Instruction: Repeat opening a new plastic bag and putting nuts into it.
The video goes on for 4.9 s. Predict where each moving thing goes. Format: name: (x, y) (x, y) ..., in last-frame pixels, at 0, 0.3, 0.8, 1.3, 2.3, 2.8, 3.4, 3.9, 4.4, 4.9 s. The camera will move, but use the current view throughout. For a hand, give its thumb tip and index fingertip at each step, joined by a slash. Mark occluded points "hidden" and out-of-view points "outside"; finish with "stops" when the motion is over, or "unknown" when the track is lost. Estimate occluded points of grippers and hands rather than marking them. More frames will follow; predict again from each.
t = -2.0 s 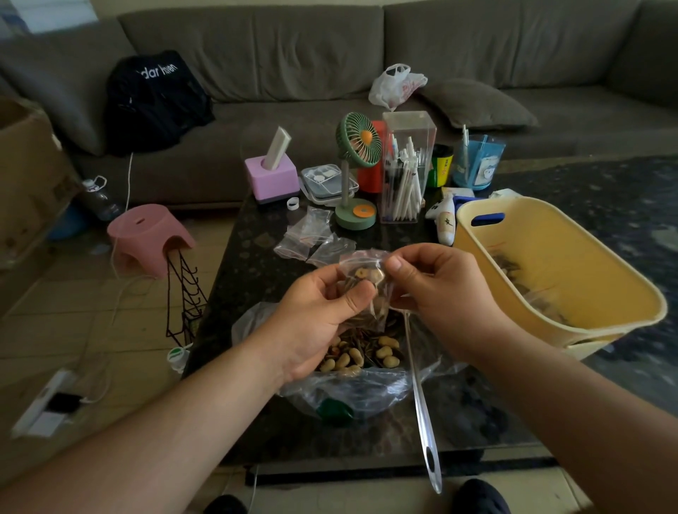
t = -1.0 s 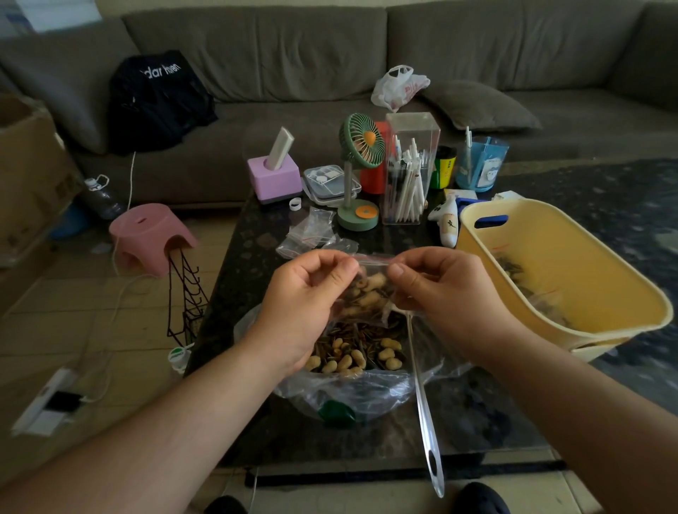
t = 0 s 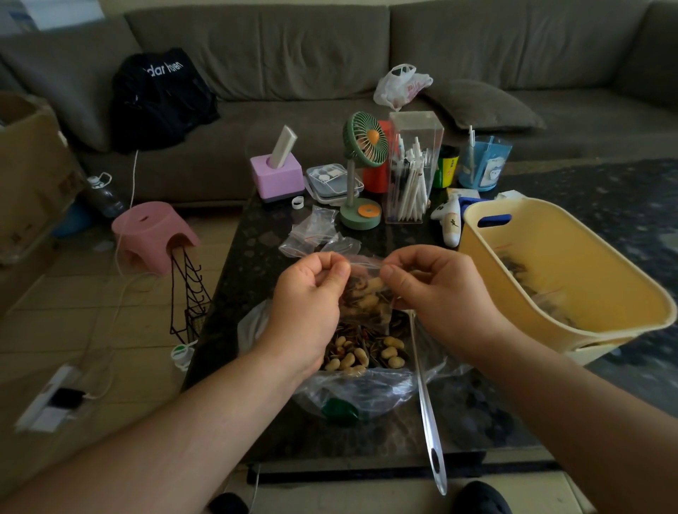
small clear zip bag of nuts: (366, 291) (373, 292) (372, 292) (372, 298) (369, 300) (365, 293) (364, 292) (391, 280) (486, 239) (543, 227)
left hand: (341, 265)/(354, 265) (356, 269)/(362, 267) (357, 269)/(365, 266) (360, 270)/(372, 269) (361, 270)/(368, 271) (351, 265)/(358, 265) (344, 268)/(356, 268) (390, 251)/(392, 251) (479, 202)/(488, 202) (511, 195)/(527, 197)
right hand: (385, 271)/(383, 272) (391, 265)/(389, 272) (386, 269)/(385, 272) (379, 271)/(378, 271) (379, 277)/(383, 279) (388, 274)/(392, 278) (395, 278)/(390, 275) (408, 255)/(409, 259) (508, 208)/(497, 208) (572, 205)/(572, 210)

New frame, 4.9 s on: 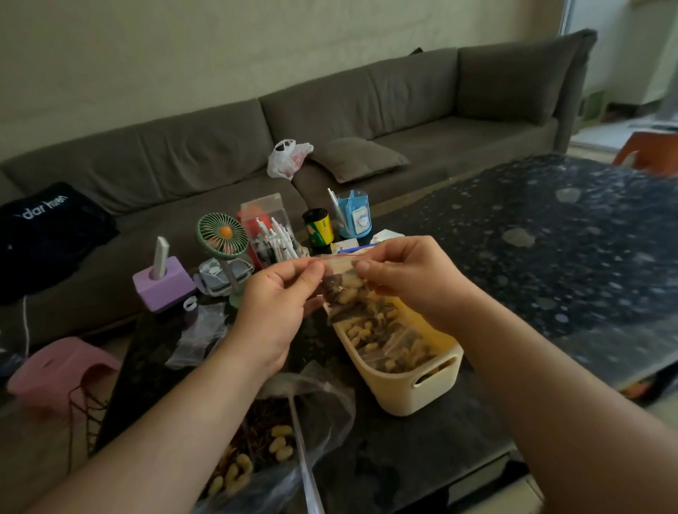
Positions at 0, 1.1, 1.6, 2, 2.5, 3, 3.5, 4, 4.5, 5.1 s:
small clear zip bag of nuts: (345, 288) (375, 328) (374, 347) hidden hidden hidden hidden hidden hidden hidden
long metal ladle: (303, 461) (303, 461) (303, 461) (303, 461) (312, 449) (267, 395) (257, 407) (265, 394) (266, 404) (290, 443)
large plastic bag of peanuts and seeds: (265, 445) (265, 445) (265, 445) (265, 445) (235, 427) (224, 411) (225, 407) (232, 400) (232, 406) (241, 428)
yellow plastic basket: (397, 339) (412, 325) (405, 325) (408, 315) stops
left hand: (315, 268)/(329, 265) (356, 318)/(355, 329) (347, 311)/(348, 325) (262, 378)/(273, 386) (157, 487)/(187, 472) (148, 454)/(155, 456) (169, 453)/(176, 404) (184, 400)/(191, 383) (192, 398)/(189, 366) (226, 479)/(219, 379)
right hand: (357, 265)/(354, 270) (365, 307)/(365, 308) (357, 320)/(359, 324) (266, 415)/(250, 424) (283, 410)/(269, 399) (220, 385)/(217, 383) (232, 397)/(218, 378) (231, 382)/(229, 380) (236, 381)/(232, 378) (278, 418)/(234, 388)

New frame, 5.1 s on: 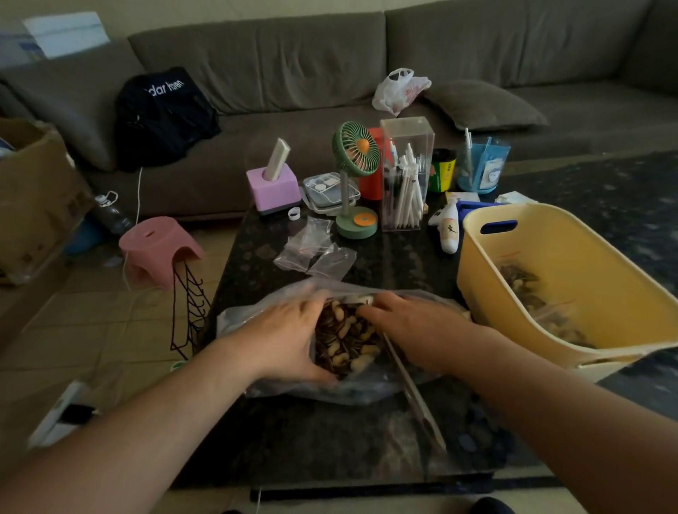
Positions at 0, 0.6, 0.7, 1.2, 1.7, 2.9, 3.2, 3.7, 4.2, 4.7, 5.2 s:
small clear zip bag: (333, 263) (333, 263) (333, 263) (333, 263) (333, 263) (337, 265) (326, 283) (326, 248) (328, 289) (331, 307) (332, 308)
long metal ladle: (402, 371) (395, 394) stops
large plastic bag of peanuts and seeds: (344, 341) (359, 358) (358, 357) (348, 351) (347, 340) (343, 342) (344, 363) stops
left hand: (340, 380)/(337, 290) (368, 354)/(400, 294) (367, 347)/(382, 290) (349, 382)/(342, 283) (333, 376)/(336, 290) (323, 286)/(342, 279) (328, 299)/(340, 295) (325, 256)/(331, 243) (312, 293)/(316, 279) (353, 332)/(339, 272) (358, 335)/(349, 270)
right hand: (388, 344)/(350, 303) (375, 366)/(353, 287) (372, 330)/(354, 287) (366, 361)/(359, 276) (367, 371)/(357, 280) (367, 328)/(373, 277) (376, 347)/(395, 324) (334, 260)/(339, 260) (336, 294)/(351, 297) (341, 298)/(330, 300) (359, 309)/(347, 298)

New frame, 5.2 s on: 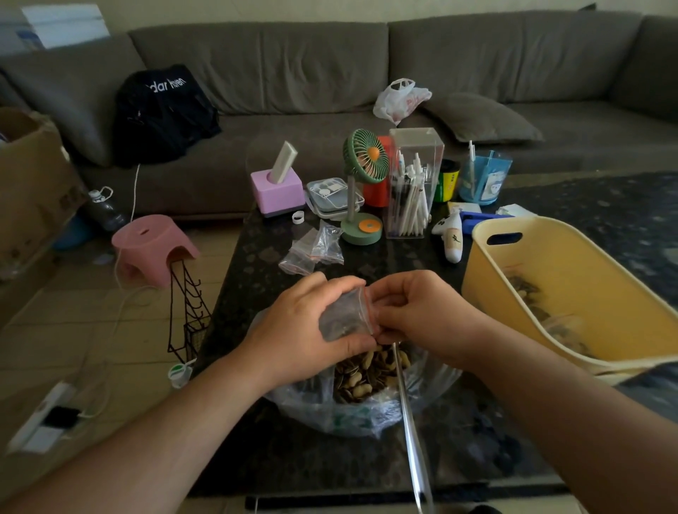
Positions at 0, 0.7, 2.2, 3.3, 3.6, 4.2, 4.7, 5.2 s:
small clear zip bag: (345, 315) (333, 341) (333, 348) (346, 339) (337, 320) (337, 327) (344, 329) (360, 328)
long metal ladle: (407, 413) (405, 426) (431, 300) (397, 315) (429, 301) (434, 304) (475, 266) (459, 261)
left hand: (376, 343)/(364, 278) (357, 364)/(355, 319) (360, 328)/(365, 325) (371, 320)/(376, 321) (360, 303)/(364, 303) (358, 312)/(354, 310) (366, 355)/(358, 296) (386, 343)/(369, 303)
right hand: (372, 316)/(361, 305) (402, 398)/(384, 391) (416, 303)/(423, 320) (383, 321)/(390, 332) (413, 301)/(416, 323) (418, 304)/(409, 319) (455, 265)/(444, 287) (436, 262)/(431, 276)

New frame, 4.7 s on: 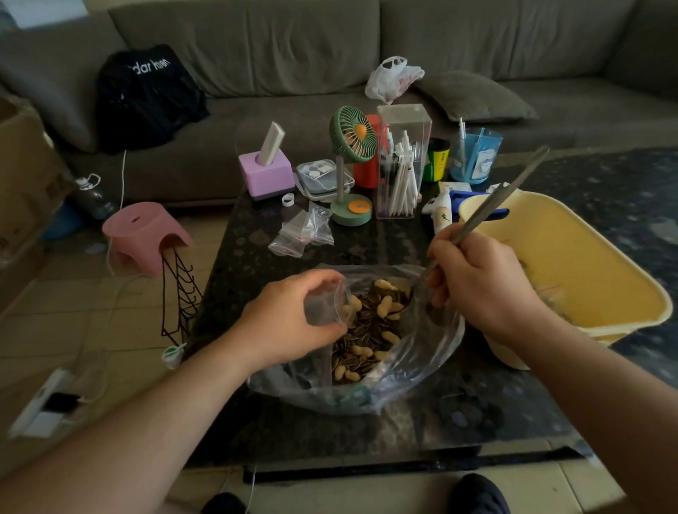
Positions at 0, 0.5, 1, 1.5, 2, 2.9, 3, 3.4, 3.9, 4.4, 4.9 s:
small clear zip bag: (328, 303) (345, 303) (351, 302) (346, 293) (346, 293) (337, 288) (318, 272) (331, 291) (338, 298) (343, 290) (353, 301)
long metal ladle: (458, 238) (440, 233) (415, 250) (411, 252) (402, 258) (433, 240) (429, 253) (412, 271) (394, 283) (457, 237) (442, 231)
left hand: (352, 329)/(344, 272) (372, 317)/(356, 279) (385, 318)/(363, 286) (376, 307)/(353, 275) (376, 306)/(353, 271) (365, 298)/(348, 276) (348, 274)/(332, 260) (356, 293)/(346, 276) (351, 274)/(350, 277) (366, 302)/(349, 273) (383, 314)/(372, 286)
right hand: (438, 239)/(428, 260) (417, 234)/(412, 248) (390, 259)/(390, 266) (393, 257)/(395, 262) (388, 257)/(388, 258) (412, 243)/(411, 253) (412, 255)/(413, 268) (401, 271)/(407, 281) (378, 284)/(382, 299) (438, 237)/(430, 258) (420, 231)/(425, 256)

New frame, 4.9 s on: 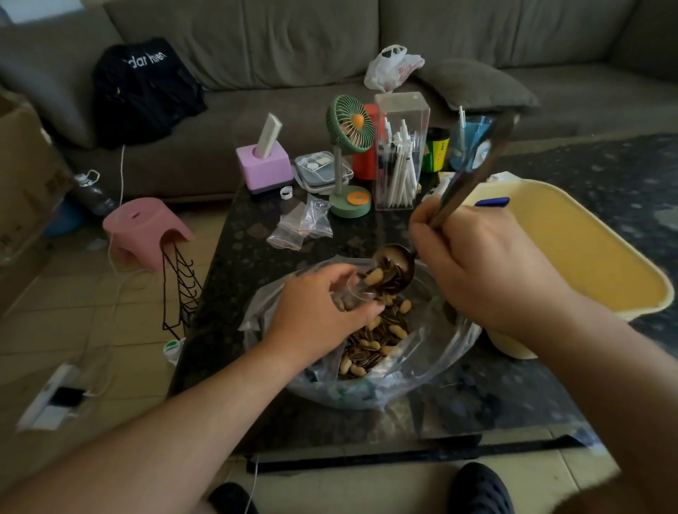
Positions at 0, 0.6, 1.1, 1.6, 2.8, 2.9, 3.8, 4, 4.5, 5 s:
small clear zip bag: (351, 293) (348, 290) (337, 284) (339, 286) (375, 287) (377, 286) (376, 277) (371, 282) (359, 283) (358, 288)
long metal ladle: (438, 219) (415, 244) (432, 259) (407, 354) stops
left hand: (381, 305)/(369, 277) (378, 301)/(360, 286) (360, 288)/(361, 272) (329, 256)/(336, 261) (375, 295)/(372, 272) (371, 291)/(373, 277) (349, 263)/(354, 259) (341, 264)/(351, 260) (334, 262)/(347, 265) (336, 267)/(342, 270)
right hand: (415, 220)/(421, 244) (394, 245)/(388, 242) (408, 251)/(394, 241) (422, 348)/(377, 317) (389, 276)/(392, 270) (394, 276)/(395, 270) (403, 260)/(399, 238) (398, 264)/(395, 236) (383, 270)/(383, 268) (382, 280)/(380, 281)

